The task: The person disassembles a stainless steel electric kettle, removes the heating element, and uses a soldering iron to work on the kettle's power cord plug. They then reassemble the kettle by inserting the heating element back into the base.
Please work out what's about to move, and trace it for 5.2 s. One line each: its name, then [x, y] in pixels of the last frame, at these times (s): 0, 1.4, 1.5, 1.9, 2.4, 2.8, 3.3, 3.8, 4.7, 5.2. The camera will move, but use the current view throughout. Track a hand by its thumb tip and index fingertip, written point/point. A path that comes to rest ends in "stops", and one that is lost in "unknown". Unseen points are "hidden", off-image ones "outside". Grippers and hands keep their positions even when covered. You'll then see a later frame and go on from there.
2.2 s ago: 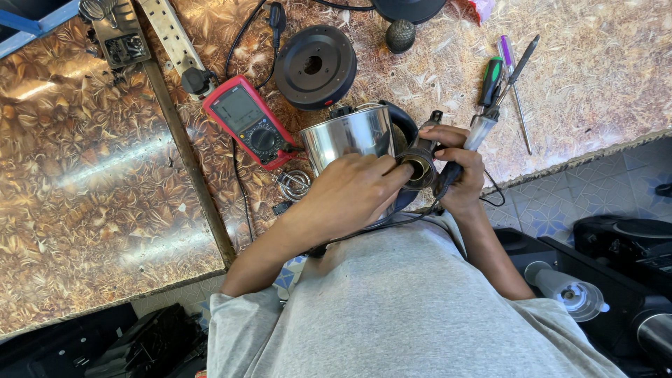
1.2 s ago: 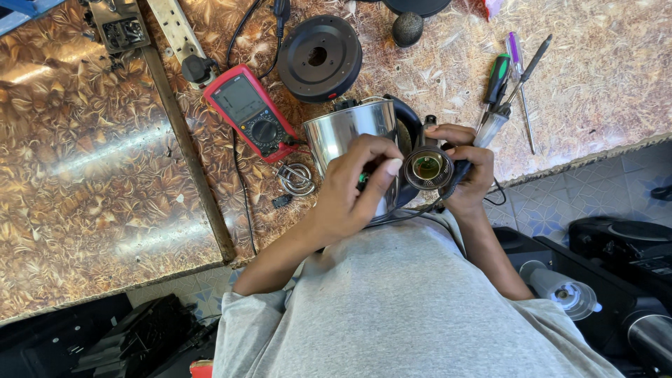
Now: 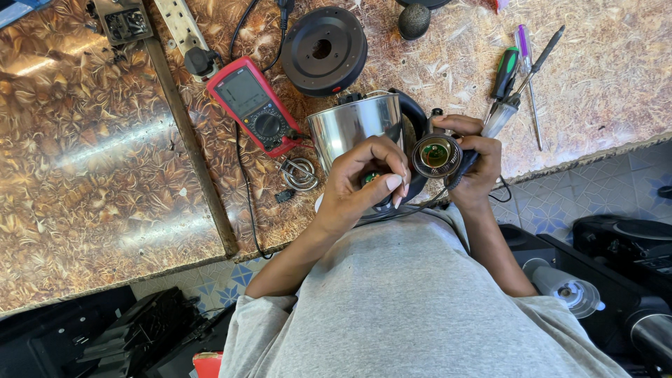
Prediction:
soldering iron: [500, 119] [480, 89] [476, 127] [477, 148] [471, 145] [462, 146] [475, 156] [498, 143] [474, 172] [492, 165]
microphone body tube: [436, 147] [429, 69] stops
black microphone capsule: [371, 181] [337, 173] [344, 179] [360, 192] [364, 189] [367, 189] [371, 196] [365, 200] [368, 210] [372, 212]
left hand: [400, 180]/[404, 171] [360, 157]/[353, 149] [370, 161]/[365, 154] [384, 175]/[381, 171] [383, 173]/[385, 155] [388, 171]/[391, 163] [395, 175]/[402, 172] [394, 184]/[399, 182] [396, 192]/[404, 191] [400, 194]/[409, 191]
right hand: [432, 150]/[457, 147] [416, 105]/[429, 117] [400, 144]/[422, 158] [400, 162]/[421, 179] [400, 162]/[414, 177] [399, 159]/[407, 175] [410, 161]/[418, 176] [422, 165]/[442, 170] [405, 182]/[411, 194] [423, 169]/[440, 177]

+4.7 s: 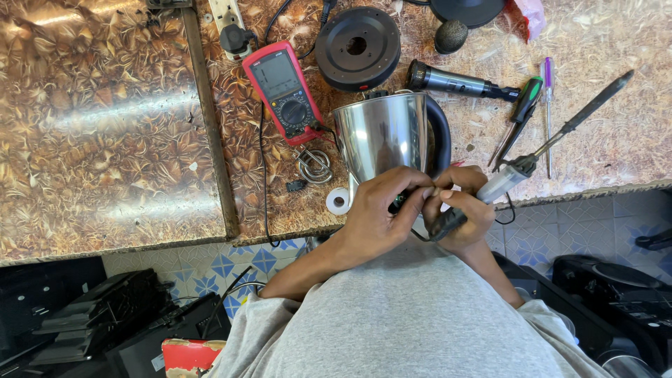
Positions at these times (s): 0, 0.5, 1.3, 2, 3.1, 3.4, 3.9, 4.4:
soldering iron: [507, 180] [524, 176] [569, 156] [495, 165] [459, 158] [367, 163] [326, 164] [325, 167]
black microphone capsule: [399, 202] [402, 204] hidden hidden [302, 190] [221, 190] hidden hidden
white solder wire spool: [338, 201] [338, 201] [338, 201] [332, 199] [340, 180] [247, 169] [182, 163] [176, 172]
left hand: [430, 187]/[438, 187] [433, 190]/[443, 188] [382, 187]/[387, 188] [344, 210]/[323, 192] [326, 202]/[338, 156] [245, 195]/[237, 153] [167, 181]/[165, 146] [241, 162]/[242, 159]
right hand: [434, 182]/[442, 192] [454, 172]/[470, 182] [497, 163]/[519, 166] [458, 217]/[483, 181] [401, 186]/[417, 176] [336, 198]/[337, 191] [312, 201]/[308, 192] [312, 207]/[309, 200]

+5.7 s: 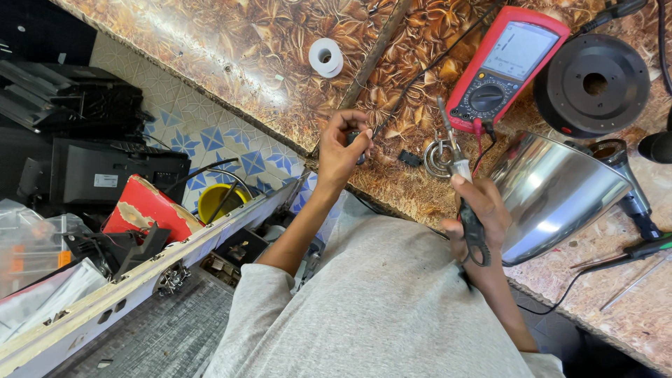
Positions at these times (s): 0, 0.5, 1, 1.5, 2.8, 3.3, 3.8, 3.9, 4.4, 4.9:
soldering iron: [461, 173] [459, 161] [463, 159] [447, 154] [436, 149] [435, 148] [439, 149] [438, 148] [430, 144] [427, 145]
black microphone capsule: [355, 142] [395, 185] [382, 180] [357, 130] [357, 127] stops
left hand: [368, 131]/[365, 117] [417, 199]/[403, 179] [416, 182]/[416, 175] [373, 119]/[373, 115] [372, 114]/[372, 112] stops
right hand: [447, 224]/[458, 178] [427, 189]/[429, 182] [431, 184]/[432, 180] [450, 172]/[451, 154] [450, 148]/[447, 142] [450, 148]/[448, 141] [451, 150]/[453, 144] [449, 150]/[451, 145] [435, 155]/[436, 154] [429, 155]/[429, 152]

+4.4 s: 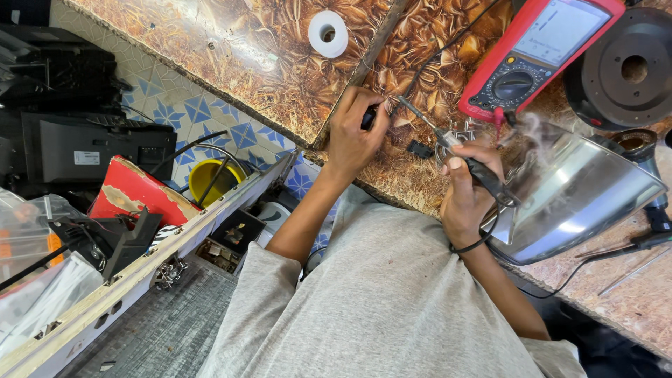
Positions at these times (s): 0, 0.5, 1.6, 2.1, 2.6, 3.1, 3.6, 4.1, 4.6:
soldering iron: [452, 144] [447, 145] [509, 192] outside outside outside outside outside outside
microphone body tube: [651, 178] [651, 178] [651, 178] [651, 178] [651, 200] outside [651, 293] [620, 282] [618, 280]
black microphone capsule: [370, 117] [370, 116] [375, 122] [376, 128] [446, 154] [507, 209] [639, 300] [617, 292] [609, 285]
left hand: [385, 103]/[383, 103] [383, 102]/[383, 101] [393, 109]/[391, 108] [394, 115]/[388, 119] [466, 134]/[452, 137] [528, 187]/[521, 190] [665, 318]/[670, 314] [616, 318]/[643, 301] [595, 286]/[670, 265]
right hand: [456, 158]/[457, 155] [450, 157]/[450, 153] [514, 216]/[512, 209] outside [633, 206]/[667, 210] outside outside [628, 275]/[647, 296] [627, 272]/[647, 294]

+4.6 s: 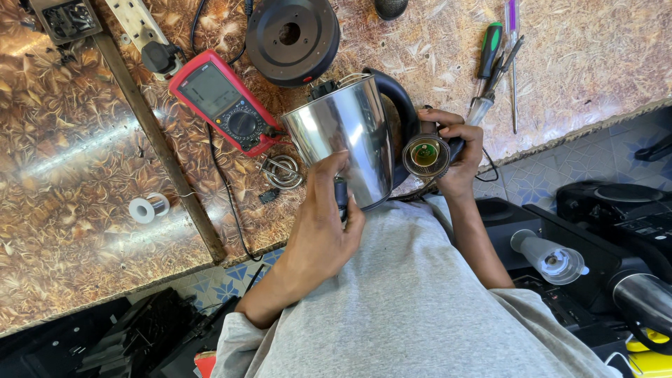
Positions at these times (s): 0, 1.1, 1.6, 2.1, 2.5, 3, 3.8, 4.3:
black microphone capsule: [340, 195] [368, 176] [393, 159] [408, 154] [410, 154] [404, 156] [405, 166] [402, 164]
left hand: [348, 199]/[344, 147] [383, 190]/[370, 158] [400, 172]/[406, 130] [411, 168]/[420, 129] [415, 168]/[422, 133] [415, 171]/[419, 138] [411, 177]/[416, 153] [411, 180]/[405, 155]
right hand: [419, 139]/[447, 137] [413, 149]/[439, 140] [414, 149]/[440, 138] [418, 141]/[442, 134] [436, 131]/[450, 129] [423, 140]/[450, 130] stops

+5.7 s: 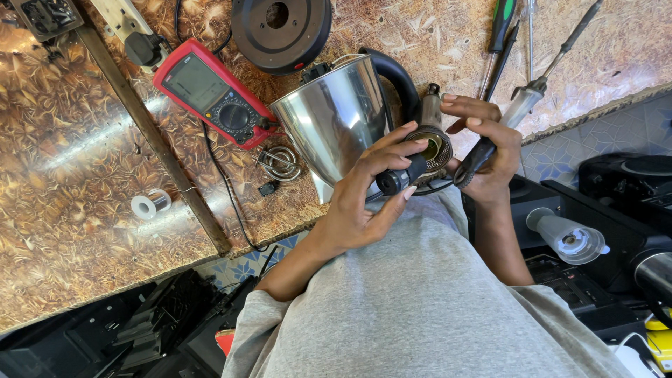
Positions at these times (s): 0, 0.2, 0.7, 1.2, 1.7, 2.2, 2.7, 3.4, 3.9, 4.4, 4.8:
soldering iron: [522, 106] [527, 113] [528, 119] [528, 119] [530, 120] [528, 119] [564, 133] [649, 135] outside [584, 181] [507, 175]
microphone body tube: [430, 128] [431, 129] [430, 128] [429, 124] [431, 124] [428, 124] [427, 126] [416, 131] [402, 141] [396, 143] [396, 142]
black microphone capsule: [401, 175] [400, 175] [400, 169] [399, 167] [400, 168] [397, 166] [395, 165] [385, 160] [376, 160] stops
left hand: [414, 187]/[409, 165] [413, 188]/[407, 163] [417, 182]/[408, 153] [419, 181]/[410, 153] [416, 182]/[409, 152] [414, 181]/[407, 150] [406, 177]/[403, 151] [398, 176]/[390, 147] [392, 177]/[381, 146] stops
right hand: [439, 158]/[469, 122] [439, 162]/[472, 126] [436, 166]/[469, 135] [433, 167]/[468, 135] [434, 169]/[471, 137] [434, 167]/[471, 137] [475, 197]/[525, 153] [656, 274]/[601, 183] outside [658, 214]/[626, 186] [540, 208]/[536, 155]

